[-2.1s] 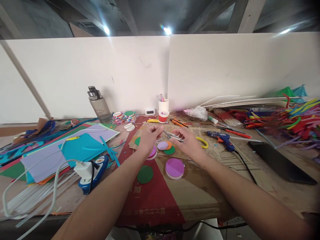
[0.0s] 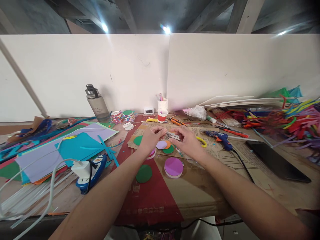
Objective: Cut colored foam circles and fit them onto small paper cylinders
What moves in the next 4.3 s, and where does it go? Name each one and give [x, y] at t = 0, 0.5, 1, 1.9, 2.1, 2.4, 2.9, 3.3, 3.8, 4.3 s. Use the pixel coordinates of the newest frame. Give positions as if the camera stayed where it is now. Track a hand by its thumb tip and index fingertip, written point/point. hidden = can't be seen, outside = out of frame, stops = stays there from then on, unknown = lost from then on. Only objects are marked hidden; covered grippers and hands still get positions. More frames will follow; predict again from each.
left hand: [167, 130]/[166, 134] [169, 133]/[168, 138] [169, 134]/[170, 137] [166, 128]/[166, 130] [167, 129]/[167, 131] [167, 128]/[166, 130] [164, 127]/[165, 128] [165, 128]/[166, 129] [171, 133]/[171, 136] [173, 135]/[173, 137]
right hand: [169, 139]/[169, 133] [172, 140]/[169, 140] [174, 137]/[171, 139] [189, 125]/[185, 128] [186, 128]/[184, 132] [187, 134]/[187, 136] [184, 134]/[186, 135] [181, 128]/[176, 130] [172, 138]/[172, 140] [174, 138]/[177, 142]

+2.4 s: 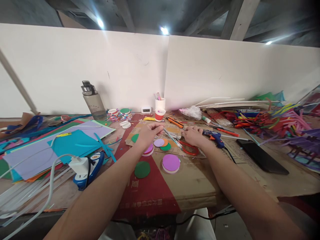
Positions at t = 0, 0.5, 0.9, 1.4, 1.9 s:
left hand: [165, 126]/[164, 128] [162, 124]/[163, 126] [163, 126]/[164, 127] [169, 131]/[169, 134] [171, 133]/[171, 134]
right hand: [183, 132]/[183, 135] [180, 133]/[182, 134] [178, 126]/[174, 129] [169, 136]/[170, 138] [172, 135]/[174, 140]

